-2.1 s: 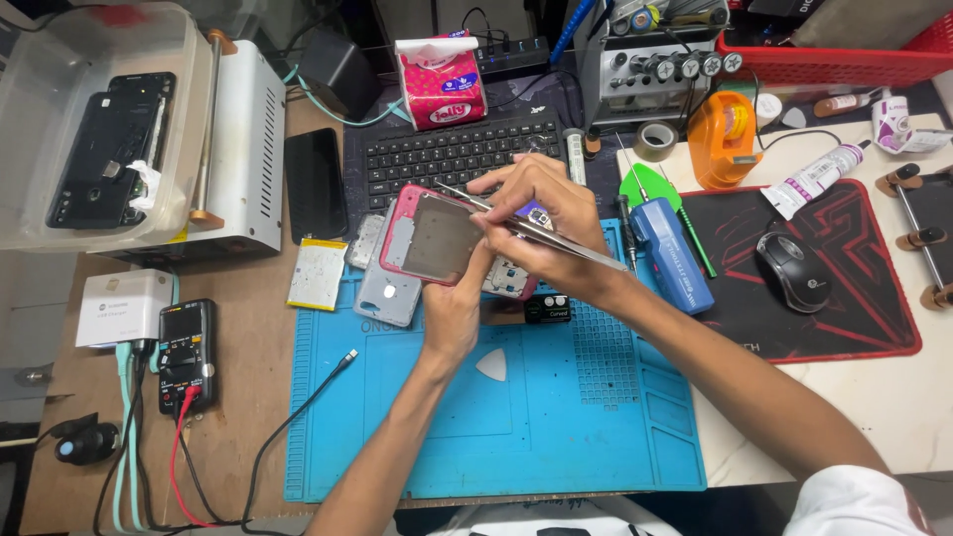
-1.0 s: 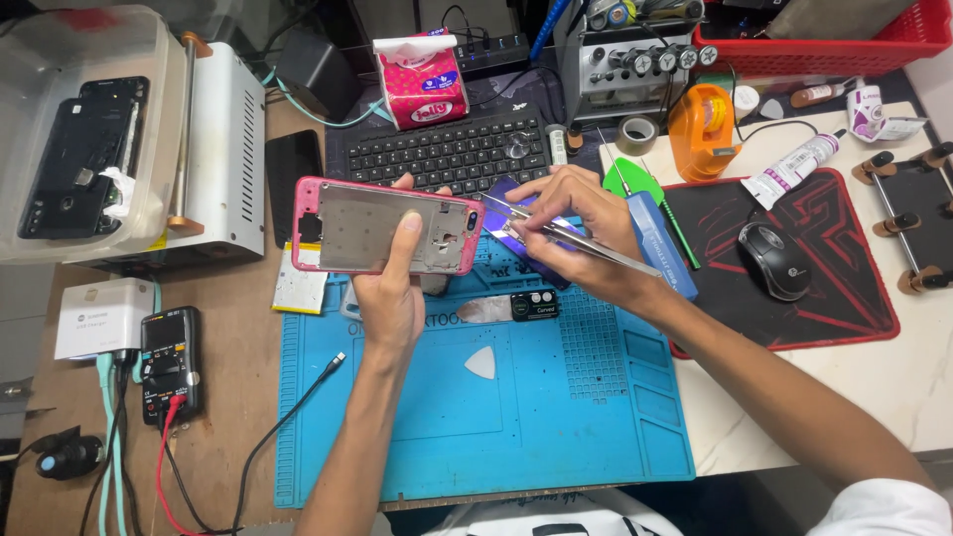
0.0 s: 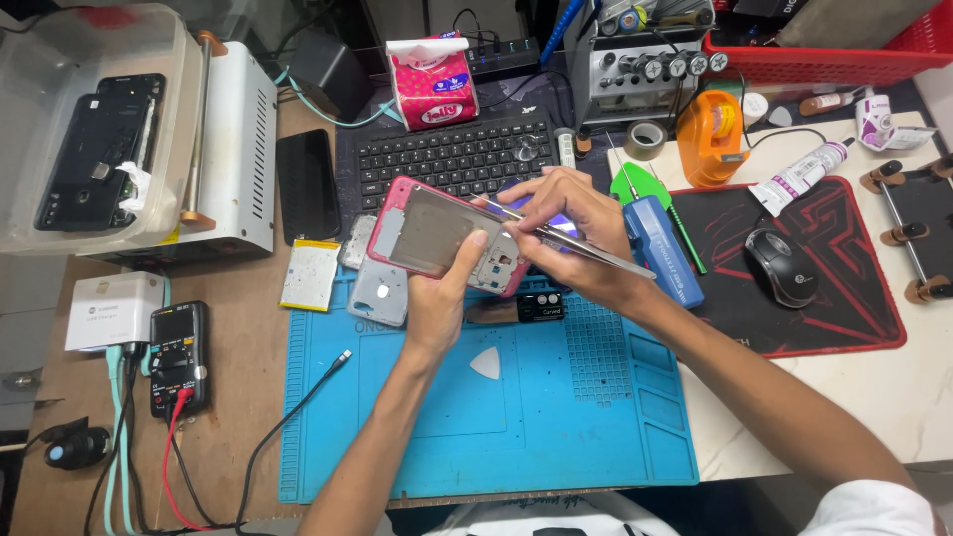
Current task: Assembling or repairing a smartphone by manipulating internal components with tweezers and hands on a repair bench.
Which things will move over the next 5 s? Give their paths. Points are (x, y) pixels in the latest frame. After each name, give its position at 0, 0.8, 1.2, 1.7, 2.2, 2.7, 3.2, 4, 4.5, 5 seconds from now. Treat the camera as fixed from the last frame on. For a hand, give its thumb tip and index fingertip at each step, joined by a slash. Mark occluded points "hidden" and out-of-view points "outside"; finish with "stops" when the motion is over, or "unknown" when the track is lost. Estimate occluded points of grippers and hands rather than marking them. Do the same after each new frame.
pink phone frame: (451, 238) (494, 257) (501, 262) (492, 278) (476, 269) (488, 280) (509, 293) (509, 294) (513, 297) (516, 307)
slim metal precision tool: (569, 241) (575, 233) (580, 229) (599, 207) (616, 200) (611, 204) (586, 219) (602, 216) (603, 215) (614, 214)
left hand: (482, 236)/(469, 203) (530, 257)/(522, 226) (537, 268)/(534, 233) (519, 274)/(494, 196) (496, 266)/(513, 220) (505, 274)/(515, 239) (529, 290)/(539, 238) (527, 284)/(536, 241) (537, 294)/(548, 251) (543, 312)/(569, 281)
right hand: (504, 225)/(521, 230) (518, 215)/(538, 222) (523, 211)/(544, 215) (536, 207)/(556, 201) (548, 207)/(565, 201) (540, 211)/(558, 205) (524, 225)/(542, 219) (537, 225)/(553, 216) (539, 228)/(555, 219) (543, 238)/(557, 227)

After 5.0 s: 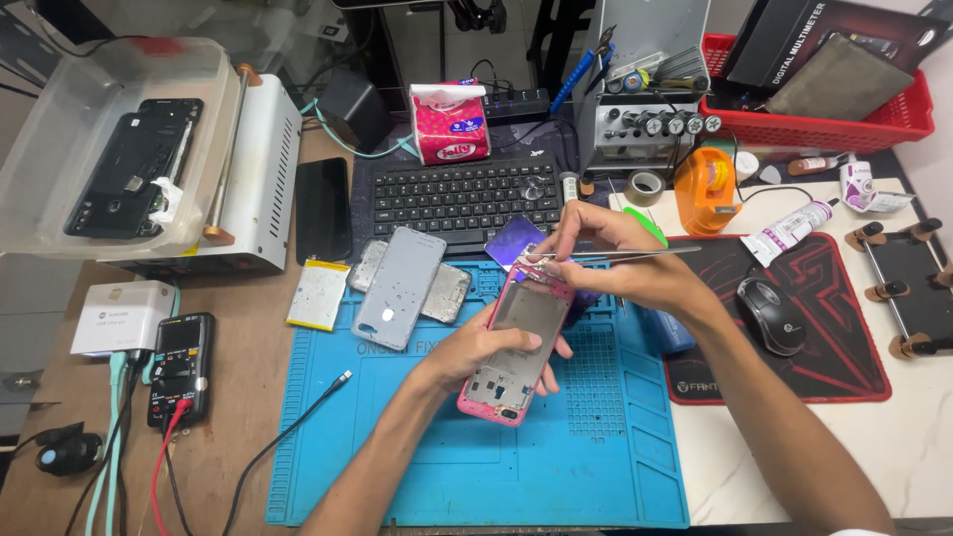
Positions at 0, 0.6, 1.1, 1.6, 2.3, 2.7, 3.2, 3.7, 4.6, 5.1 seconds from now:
pink phone frame: (517, 337) (519, 310) (470, 243) (451, 260) (474, 266) (470, 280) (478, 286) (484, 292) (489, 296) (498, 302)
slim metal precision tool: (614, 255) (643, 230) (635, 228) (598, 265) (604, 290) (600, 299) (598, 310) (600, 312) (586, 318) (588, 321)
left hand: (542, 343)/(569, 315) (433, 243)/(532, 270) (470, 262)/(461, 216) (482, 262)/(472, 216) (500, 261)/(488, 233) (497, 276)/(481, 248) (505, 286)/(490, 256) (515, 294)/(503, 263) (521, 294)/(508, 259) (504, 285)/(493, 255)
right hand: (547, 273)/(560, 263) (577, 250)/(588, 239) (566, 226)/(583, 221) (544, 260)/(557, 254) (559, 280)/(572, 280) (557, 289)/(572, 290) (549, 295)/(564, 298) (549, 296)/(564, 301) (543, 299)/(551, 306) (544, 299)/(553, 305)

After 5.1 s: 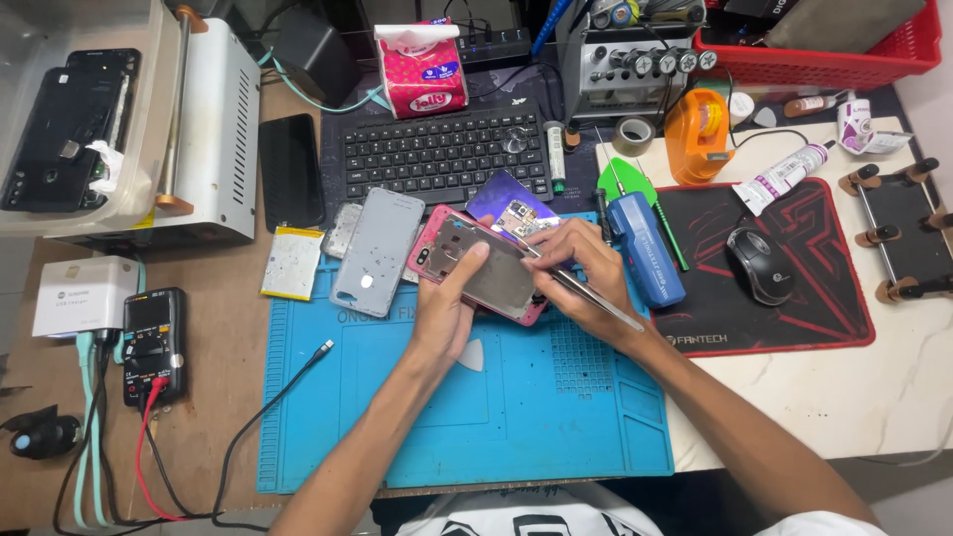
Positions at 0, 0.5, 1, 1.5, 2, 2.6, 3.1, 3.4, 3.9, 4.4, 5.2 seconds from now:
pink phone frame: (479, 266) (484, 268) (484, 264) (483, 264) (491, 284) (485, 288) (485, 287) (485, 288) (475, 266) (486, 275) (505, 300)
slim metal precision tool: (573, 283) (575, 283) (579, 280) (582, 281) (567, 301) (564, 310) (567, 310) (572, 302) (578, 280) (584, 284) (587, 284)
left hand: (485, 249)/(473, 217) (490, 252)/(477, 219) (500, 252)/(490, 220) (502, 252)/(503, 225) (495, 267)/(486, 236) (498, 278)/(481, 247) (501, 276)/(482, 249) (497, 277)/(481, 248) (486, 251)/(472, 219) (499, 259)/(481, 226) (525, 282)/(517, 256)
right hand: (527, 262)/(536, 267) (529, 263)/(540, 271) (531, 256)/(545, 265) (530, 255)/(543, 265) (520, 267)/(531, 278) (514, 277)/(525, 288) (517, 277)/(528, 287) (517, 274)/(530, 285) (530, 259)/(542, 266) (530, 260)/(542, 267) (533, 253)/(546, 259)

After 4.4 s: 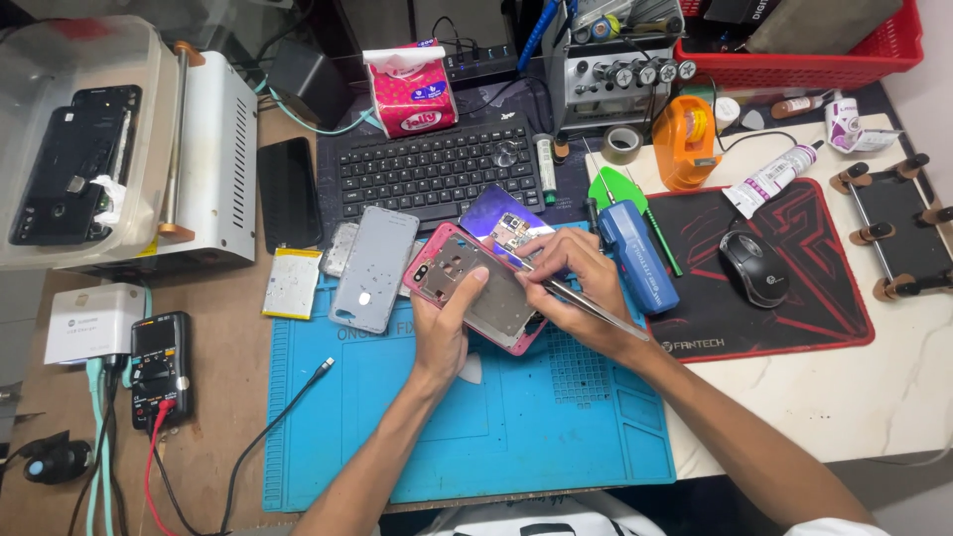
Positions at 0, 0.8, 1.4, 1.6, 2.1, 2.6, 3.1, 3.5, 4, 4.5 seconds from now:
pink phone frame: (478, 289) (498, 313) (497, 332) (489, 328) (497, 346) (498, 340) (501, 342) (505, 347) stops
slim metal precision tool: (573, 295) (576, 294) (590, 284) (598, 277) (586, 285) (593, 284) (586, 290) (586, 294) (587, 289) (584, 297)
left hand: (490, 272)/(472, 241) (517, 294)/(508, 269) (526, 281)/(523, 269) (515, 286)/(522, 263) (535, 307)/(531, 290) (530, 299)/(535, 288) (535, 304)/(541, 294) (543, 315)/(547, 305) (536, 316)/(550, 305) (534, 320)/(549, 309)
right hand: (519, 273)/(531, 279) (522, 266)/(534, 272) (532, 269)/(545, 270) (539, 269)/(555, 270) (527, 286)/(544, 283) (529, 280)/(545, 281) (521, 282)/(536, 284) (518, 288)/(534, 289) (524, 286)/(540, 288) (517, 295)/(531, 294)

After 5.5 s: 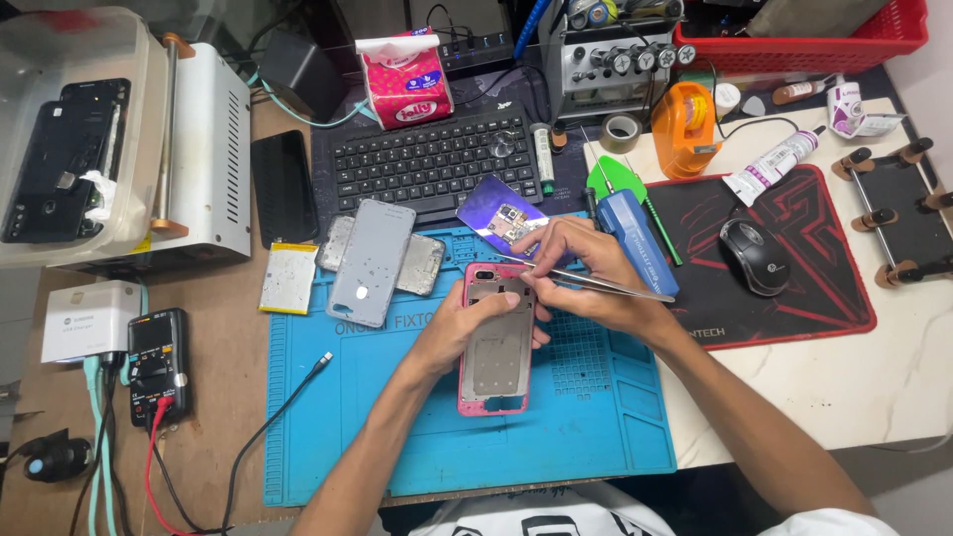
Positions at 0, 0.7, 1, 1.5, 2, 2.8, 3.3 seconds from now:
pink phone frame: (497, 338) (499, 341) (500, 341) (489, 320) (485, 304) (501, 284) (498, 276)
slim metal precision tool: (588, 280) (577, 286) (577, 286) (594, 270) (587, 279) (570, 298) (564, 299)
left hand: (529, 300)/(538, 289) (540, 312)/(547, 296) (540, 310)/(547, 298) (509, 278)/(524, 259) (497, 260)/(508, 236) (503, 267)/(503, 233) (501, 268)/(500, 239)

